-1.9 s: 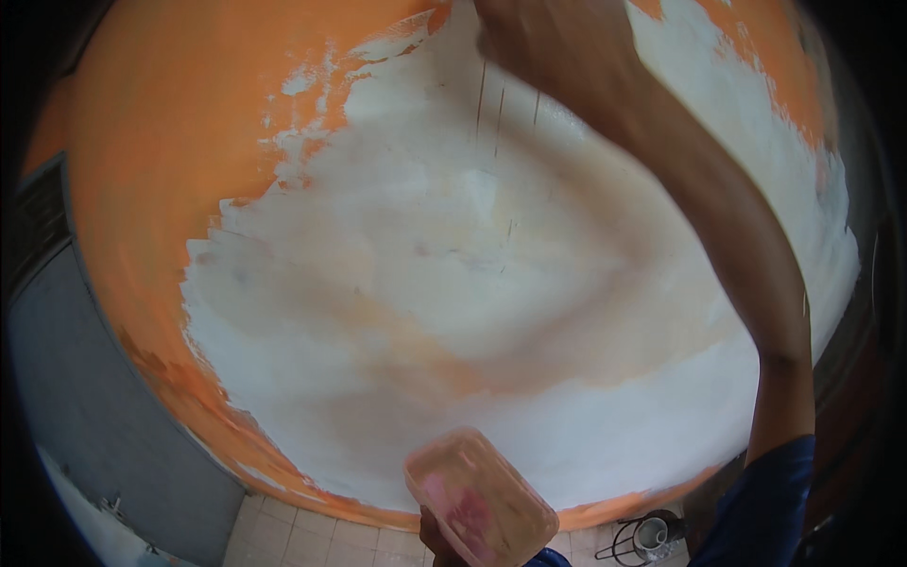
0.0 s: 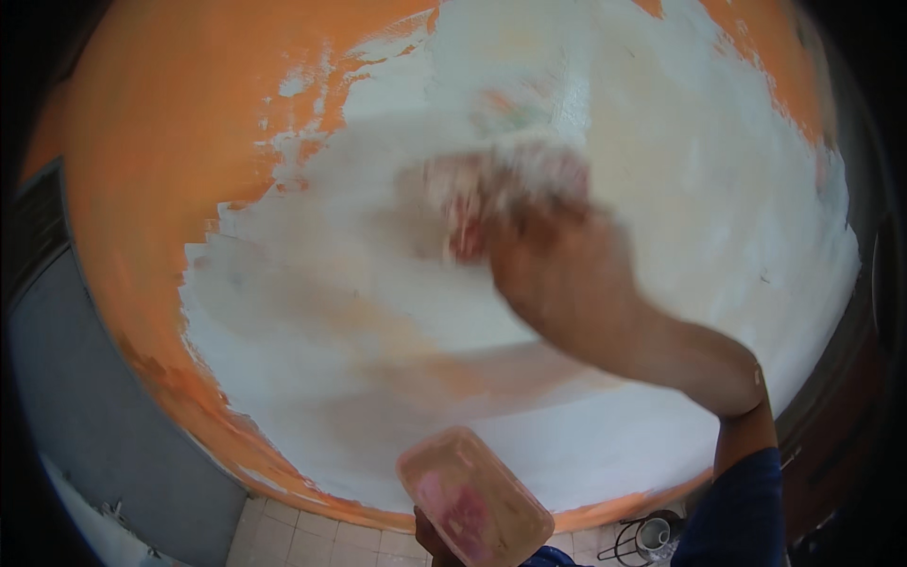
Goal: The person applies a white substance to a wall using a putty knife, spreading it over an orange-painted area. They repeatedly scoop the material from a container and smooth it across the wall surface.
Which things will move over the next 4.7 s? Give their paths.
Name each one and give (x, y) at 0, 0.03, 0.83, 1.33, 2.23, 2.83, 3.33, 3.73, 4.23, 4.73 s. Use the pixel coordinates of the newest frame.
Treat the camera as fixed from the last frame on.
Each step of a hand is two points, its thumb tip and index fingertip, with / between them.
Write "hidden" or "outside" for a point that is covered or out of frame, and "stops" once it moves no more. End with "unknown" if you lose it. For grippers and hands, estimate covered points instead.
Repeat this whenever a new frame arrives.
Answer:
red putty knife: (503, 187) (511, 143) (523, 74) (533, 38) (523, 274) (499, 214) (465, 173) (407, 12) (452, 22) (540, 203)
pink plastic container: (473, 499) (474, 499) (468, 505) (467, 505) (461, 507) (467, 507) (465, 508) (459, 510) (448, 508) (456, 503)
left hand: (416, 501)/(433, 471) (415, 501)/(432, 471) (413, 509)/(426, 479) (409, 510)/(421, 482) (440, 510)/(423, 488) (410, 511)/(428, 480) (406, 508)/(426, 481) (404, 513)/(418, 487) (405, 514)/(406, 493) (408, 507)/(414, 483)
right hand: (487, 242)/(497, 225) (493, 188)/(503, 180) (514, 157)/(510, 144) (520, 123)/(524, 127) (553, 328)/(540, 286) (524, 224)/(498, 195) (478, 224)/(469, 202) (454, 49)/(459, 50) (491, 83)/(507, 85) (585, 247)/(560, 208)

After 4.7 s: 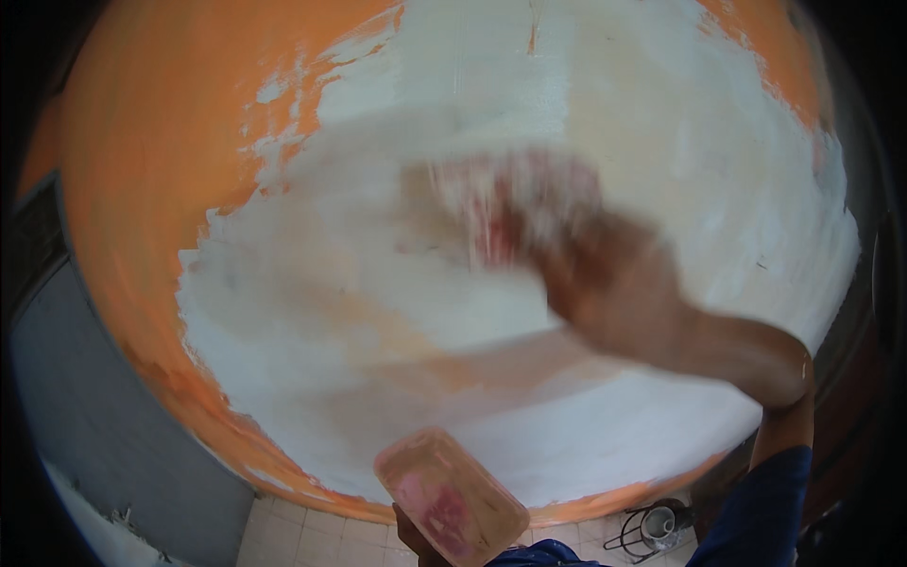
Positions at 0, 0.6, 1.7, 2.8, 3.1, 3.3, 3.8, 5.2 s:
red putty knife: (513, 196) (555, 188) (524, 25) (456, 27) (466, 73) (490, 241) (459, 132) (544, 227)
right hand: (561, 238)/(533, 200) (596, 209)/(577, 177) (522, 72)/(525, 69) (523, 74)/(524, 69) (466, 132)/(461, 115) (503, 277)/(494, 234) (469, 190)/(466, 172) (569, 279)/(556, 242)

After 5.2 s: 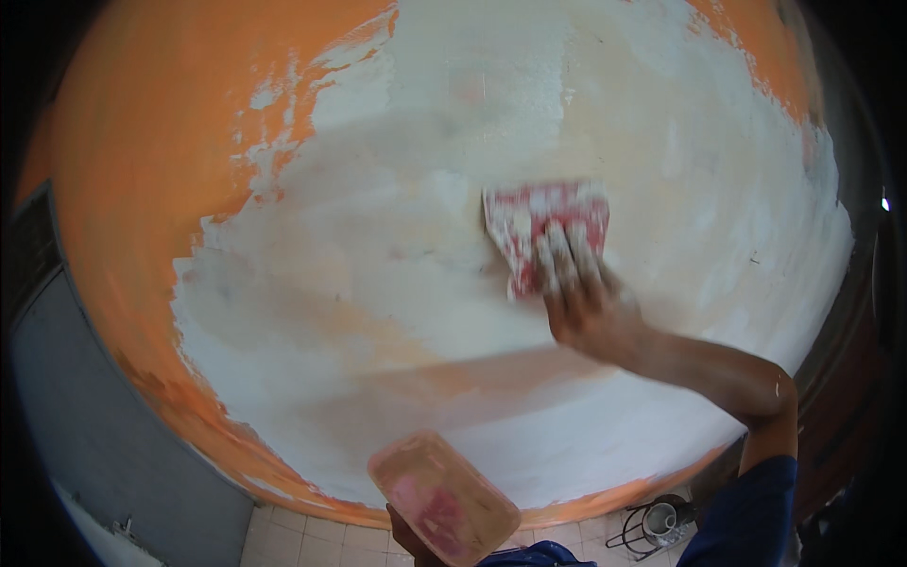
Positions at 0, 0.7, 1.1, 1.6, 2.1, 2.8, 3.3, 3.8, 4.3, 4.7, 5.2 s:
red putty knife: (544, 230) (501, 214) (483, 5) (501, 179) (673, 131) (762, 78) (656, 89) (689, 32) (684, 117) (628, 185) (719, 195)
pink plastic container: (444, 499) (441, 499) (449, 492) (439, 499) (453, 494) (499, 475) (506, 462) hidden hidden hidden hidden
left hand: (395, 501)/(409, 478) (387, 503)/(409, 483) (400, 495)/(407, 472) (392, 499)/(408, 474) (401, 498)/(423, 476) (449, 480)/(463, 460) (458, 467)/(464, 445) unknown
right hand: (570, 281)/(557, 245) (518, 251)/(506, 214) (517, 64)/(515, 55) (551, 239)/(536, 192) (702, 165)/(694, 138) (766, 111)/(764, 86) (665, 156)/(652, 113) (709, 84)/(693, 50) (703, 156)/(692, 117) (646, 242)/(633, 197) (773, 210)/(762, 225)

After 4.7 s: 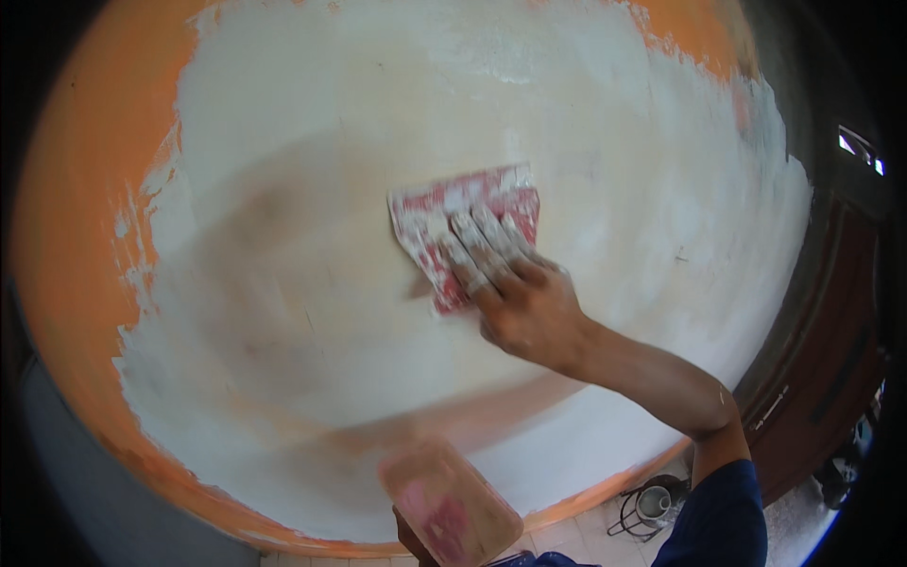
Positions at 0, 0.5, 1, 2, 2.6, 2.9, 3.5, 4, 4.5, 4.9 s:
red putty knife: (462, 230) (581, 219) (532, 26) (582, 461) (529, 513) (531, 519) (539, 535) (522, 537) (587, 471) (679, 246)
pink plastic container: hidden hidden (464, 510) (502, 526) (486, 520) (491, 526) (488, 543) (478, 539) (478, 530) (495, 501)
right hand: (499, 290)/(467, 245) (674, 221)/(657, 245) (584, 69)/(558, 47) (605, 463)/(608, 448) (549, 526)/(551, 506) (541, 534)/(549, 516) (531, 549)/(539, 554) (519, 560)/(523, 557) (595, 489)/(587, 470) (720, 320)/(693, 260)

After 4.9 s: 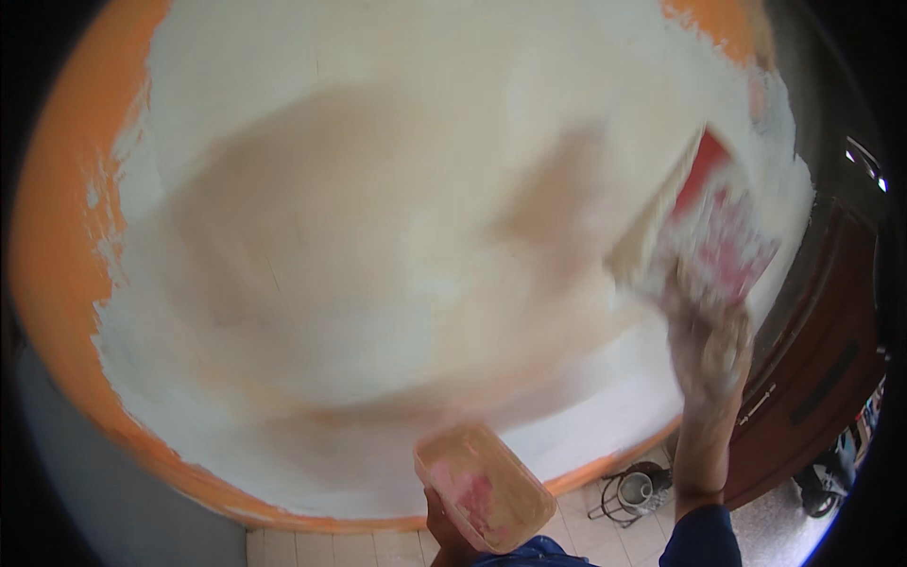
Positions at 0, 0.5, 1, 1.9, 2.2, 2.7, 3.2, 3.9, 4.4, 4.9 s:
red putty knife: (694, 230) outside outside outside (520, 121) (482, 30) outside outside (496, 125) (550, 102)
pink plastic container: (482, 486) (469, 481) (476, 471) (486, 490) (486, 496) (466, 503) (467, 507) stops
left hand: (429, 488)/(460, 462) (413, 491)/(445, 471) (422, 480)/(449, 465) (428, 504)/(457, 484) (429, 505)/(456, 488) (413, 516)/(438, 494) (412, 517)/(438, 497) (404, 520)/(429, 499) stops
right hand: (735, 313)/(707, 246) outside (567, 1)/outside outside (587, 137)/(568, 111) (551, 56)/(538, 37) outside outside (572, 134)/(558, 112) (593, 145)/(594, 98)

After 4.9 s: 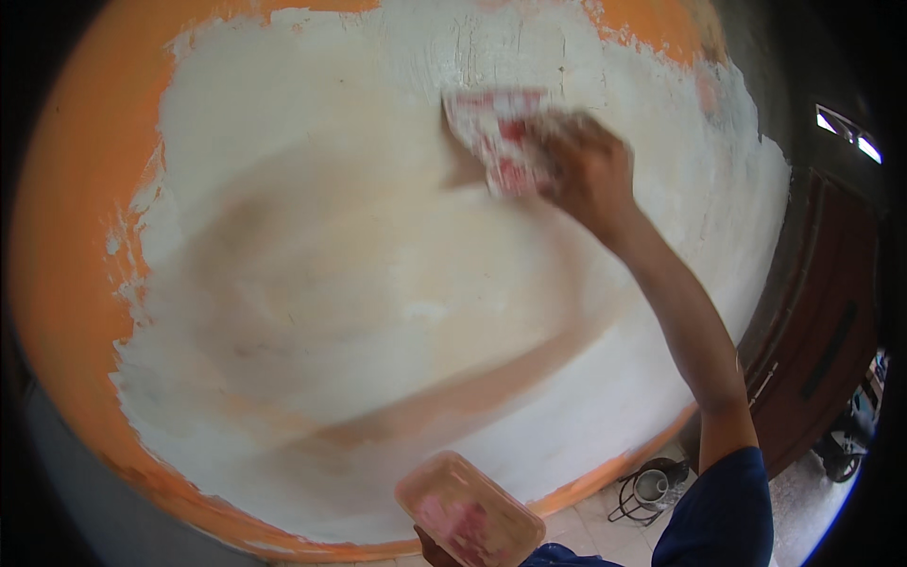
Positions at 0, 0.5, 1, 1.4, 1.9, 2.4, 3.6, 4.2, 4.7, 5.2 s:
red putty knife: (499, 135) (564, 9) (511, 212) (561, 85) (629, 93) (554, 213) (634, 74) (678, 84) (597, 218) (641, 114)
pink plastic container: (469, 513) (478, 509) (481, 505) (482, 501) (488, 503) (484, 505) (491, 499) stops
left hand: (417, 522)/(438, 501) (425, 518)/(446, 498) (429, 512)/(451, 494) (432, 508)/(452, 491) (436, 508)/(456, 492) (434, 509)/(454, 492) (445, 507)/(465, 489) stops
right hand: (543, 166)/(535, 126) (602, 45)/(584, 22) (560, 217)/(537, 182) (597, 120)/(584, 87) (649, 118)/(645, 107) (603, 222)/(575, 195) (660, 102)/(658, 83) (694, 113)/(695, 112) (619, 241)/(624, 214) (666, 140)/(661, 116)

